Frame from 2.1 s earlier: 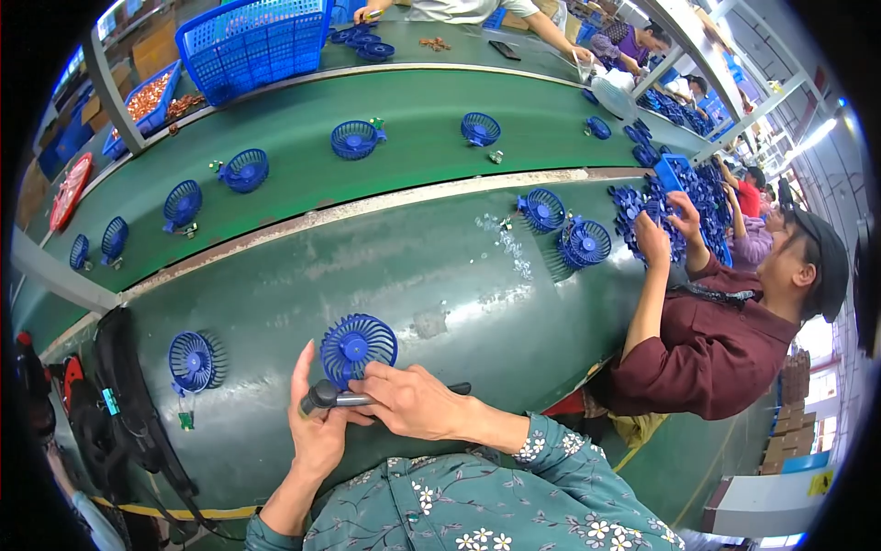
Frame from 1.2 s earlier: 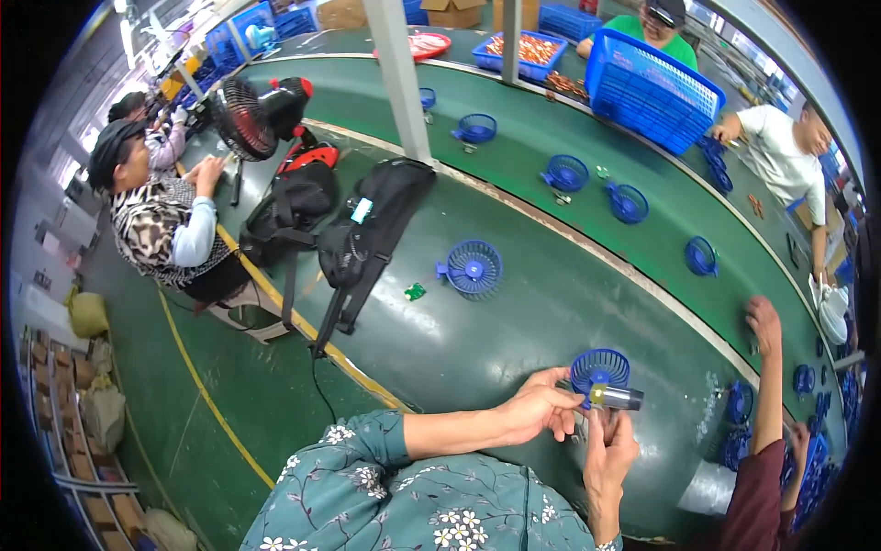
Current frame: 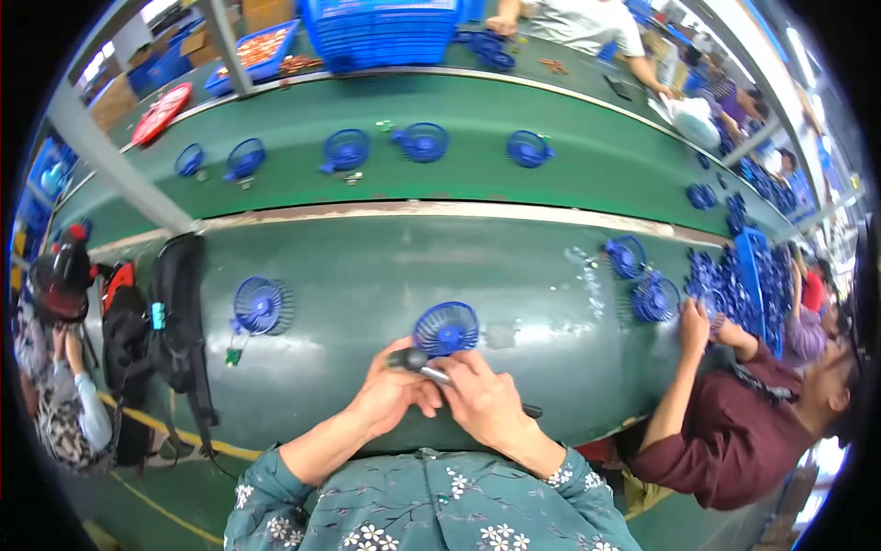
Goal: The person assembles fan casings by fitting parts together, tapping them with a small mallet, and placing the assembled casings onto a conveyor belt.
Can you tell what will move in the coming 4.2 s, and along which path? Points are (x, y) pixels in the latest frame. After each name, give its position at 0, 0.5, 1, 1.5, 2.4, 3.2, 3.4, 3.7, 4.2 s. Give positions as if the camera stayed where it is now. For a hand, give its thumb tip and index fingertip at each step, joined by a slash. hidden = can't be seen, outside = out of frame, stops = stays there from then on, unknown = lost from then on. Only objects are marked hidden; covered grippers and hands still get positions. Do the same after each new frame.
small mallet with yellow tip: (447, 377) (550, 332) (520, 334) (494, 328) (503, 348) (543, 312) (513, 316) (495, 334) (491, 332)
blue fan casing: (446, 332) (470, 347) (449, 360) (429, 368) (425, 360) (427, 368) (429, 376) (443, 385) (441, 388)
blue fan casing: (424, 141) (424, 141) (439, 140) (226, 267) stops
left hand: (433, 367)/(439, 341) (443, 199)/(450, 177) (448, 188)/(454, 178) (287, 300)/(283, 277) (422, 399)/(440, 376) (437, 391)/(420, 333) (435, 404)/(420, 343) (447, 413)/(437, 350) (447, 416)/(436, 350)
right hand: (452, 386)/(445, 365) (510, 347)/(510, 344) (489, 352)/(487, 351) (467, 343)/(466, 348) (507, 356)/(507, 348) (523, 321)/(526, 322) (496, 332)/(487, 330) (482, 335)/(475, 346) (476, 346)/(465, 353)

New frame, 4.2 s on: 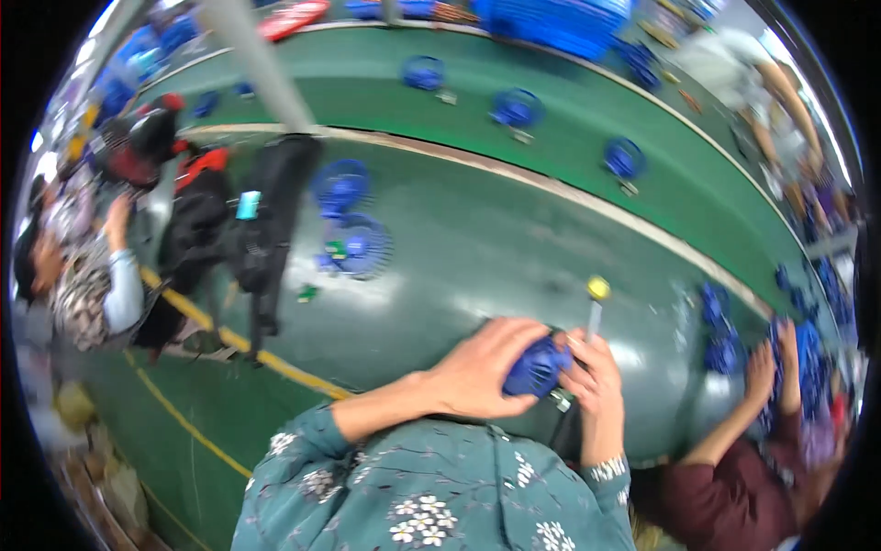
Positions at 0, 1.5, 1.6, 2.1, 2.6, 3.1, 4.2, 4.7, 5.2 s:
small mallet with yellow tip: (592, 328) (642, 355) (664, 374) (663, 378) (621, 292) (544, 283) (564, 273) (560, 319) (561, 318)
blue fan casing: (535, 368) (448, 129) (414, 94) (399, 88) stops
blue fan casing: (423, 72) (423, 72) (423, 72) (486, 81) (502, 231) (488, 283) (524, 277) (524, 267) (531, 272)
left hand: (529, 397)/(545, 329) (430, 148)/(438, 125) (409, 111)/(414, 93) (503, 124)/(514, 107) (527, 318)/(536, 299) (495, 388)/(508, 366) (523, 302)/(535, 303) (514, 293)/(531, 302) (524, 299)/(526, 293)
right hand: (574, 338)/(561, 341) (619, 349)/(618, 360) (642, 358)/(636, 381) (652, 356)/(632, 362) (606, 282)/(597, 280) (527, 283)/(530, 303) (553, 283)/(556, 268) (533, 338)/(537, 319) (549, 341)/(561, 323)

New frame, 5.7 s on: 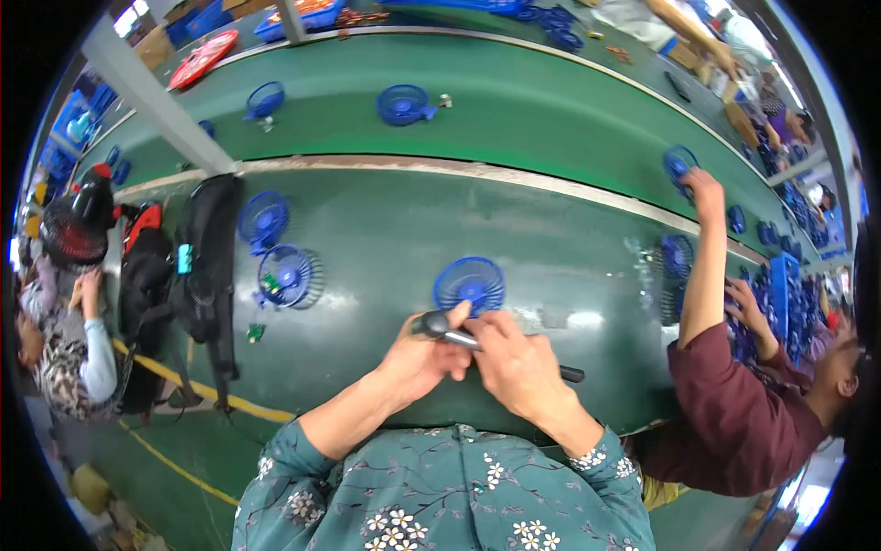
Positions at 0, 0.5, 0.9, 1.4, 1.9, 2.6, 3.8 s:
small mallet with yellow tip: (471, 342) (521, 315) (521, 310) (549, 324) (616, 270) (543, 312) (549, 313)
blue fan casing: (469, 288) (485, 351) (478, 336) (470, 337) (476, 352) (484, 360) (486, 348)
left hand: (458, 303)/(466, 328) (453, 387)/(451, 379) (469, 377)/(482, 358) (465, 378)/(478, 359) (464, 381)/(460, 337) (480, 383)/(484, 324) (488, 364)/(469, 298)
right hand: (480, 351)/(470, 328) (487, 331)/(490, 337) (511, 325)/(522, 323) (552, 336)/(550, 329) (608, 273)/(615, 274) (528, 323)/(514, 324) (521, 324)/(519, 317)

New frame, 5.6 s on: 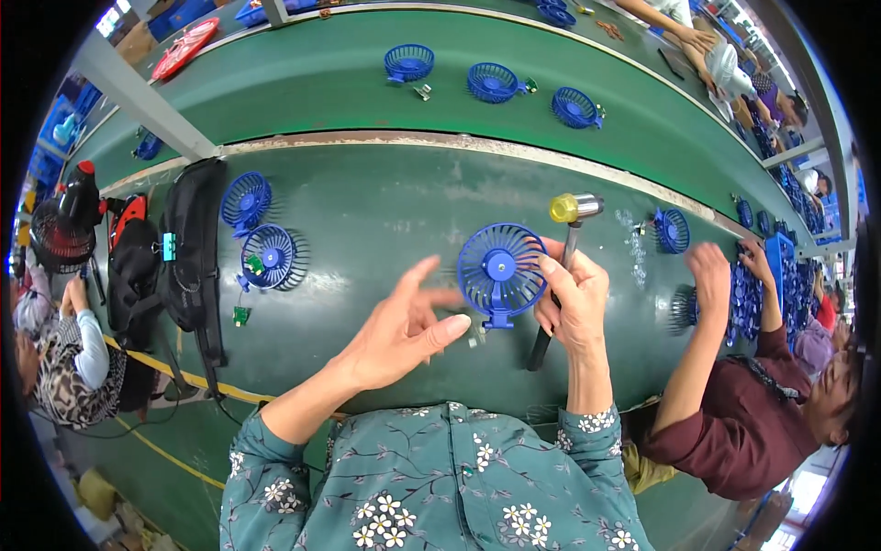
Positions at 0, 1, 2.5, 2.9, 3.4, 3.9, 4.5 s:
small mallet with yellow tip: (567, 252) (518, 260) (542, 280) (530, 263) (537, 304) (631, 249) (572, 275)
blue fan casing: (501, 270) (459, 247) (447, 291) (475, 291) (487, 290) (489, 302) (485, 307)
left hand: (460, 322)/(444, 262) (464, 282)/(480, 283) (461, 298)/(471, 305) (482, 333)/(492, 310) (476, 332)/(487, 312) (465, 338)/(471, 318) (474, 338)/(470, 278)
right hand: (543, 258)/(532, 244) (497, 271)/(495, 261) (509, 285)/(514, 287) (520, 277)/(530, 286) (546, 318)/(548, 305) (627, 253)/(632, 248) (550, 286)/(548, 283)

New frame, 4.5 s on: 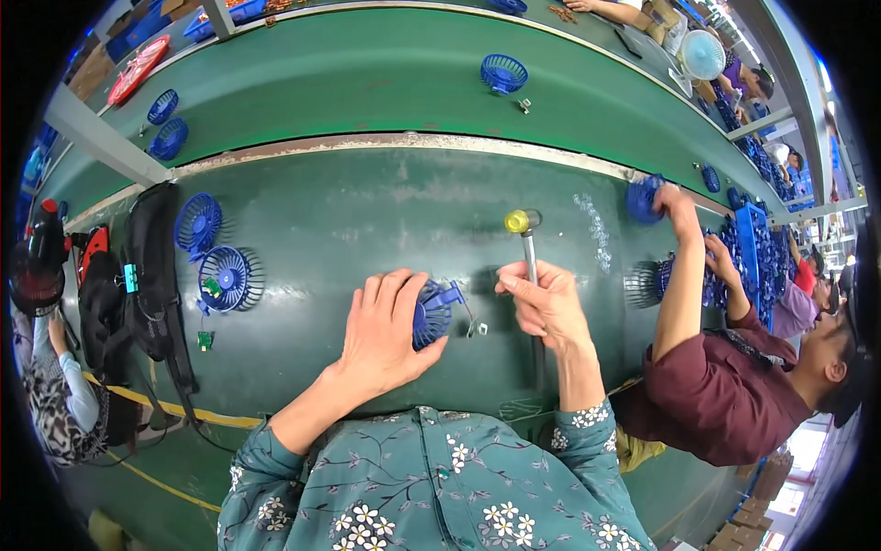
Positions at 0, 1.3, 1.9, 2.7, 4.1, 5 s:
small mallet with yellow tip: (531, 264) (511, 277) (550, 298) (503, 263) (456, 300) (433, 313)
blue fan casing: (427, 313) (423, 327) (422, 53) stops
blue fan casing: (169, 138) (169, 138) (204, 123) (386, 307) (374, 265) (343, 295)
left hand: (435, 338)/(423, 278) (443, 336)/(429, 265) (226, 149)/(215, 131) (436, 321)/(434, 283) (400, 282)/(425, 282) (416, 288)/(430, 303)
right hand: (509, 278)/(506, 275) (481, 288)/(477, 282) (525, 287)/(512, 281) (485, 268)/(473, 277) (437, 321)/(439, 292) (437, 322)/(434, 307)

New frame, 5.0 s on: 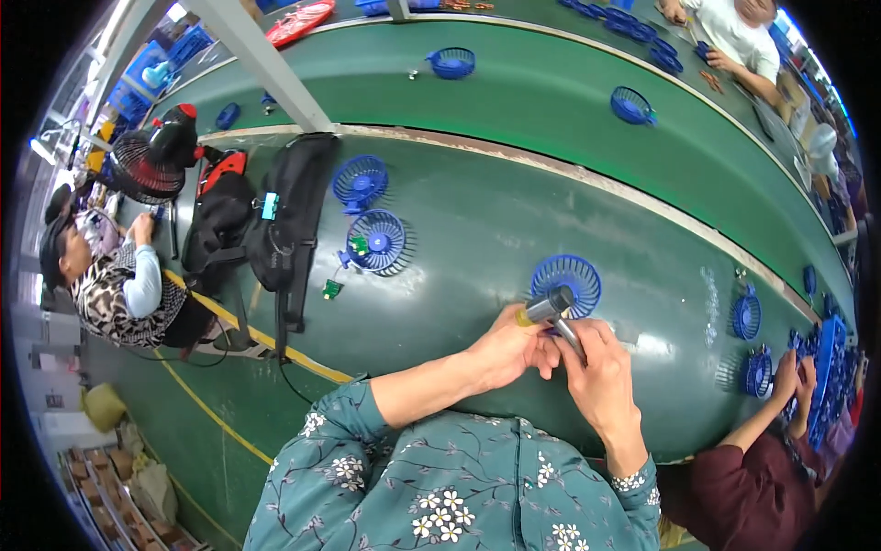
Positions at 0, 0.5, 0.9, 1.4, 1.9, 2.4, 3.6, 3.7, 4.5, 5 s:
small mallet with yellow tip: (566, 332) (630, 317) (647, 288) (669, 331) (708, 310) (703, 305) (627, 327) (621, 326) (618, 341) (665, 331)
blue fan casing: (566, 287) (570, 303) (592, 309) (588, 309) (579, 324) (578, 334) (591, 344) (589, 343) (589, 332) (566, 152)
left hand: (556, 306)/(562, 324) (554, 314)/(560, 323) (568, 359)/(590, 328) (563, 348)/(582, 331) (546, 353)/(558, 338) (552, 357)/(563, 313) (568, 373)/(584, 315) (567, 369)/(580, 311) (572, 361)/(564, 292) (545, 187)/(540, 159)
right hand: (566, 341)/(568, 327) (599, 321)/(603, 322) (618, 295)/(618, 308) (653, 340)/(664, 319) (699, 308)/(703, 313) (695, 311)/(697, 315) (610, 334)/(593, 327) (600, 340)/(590, 327) (595, 343)/(594, 350) (645, 328)/(645, 343)

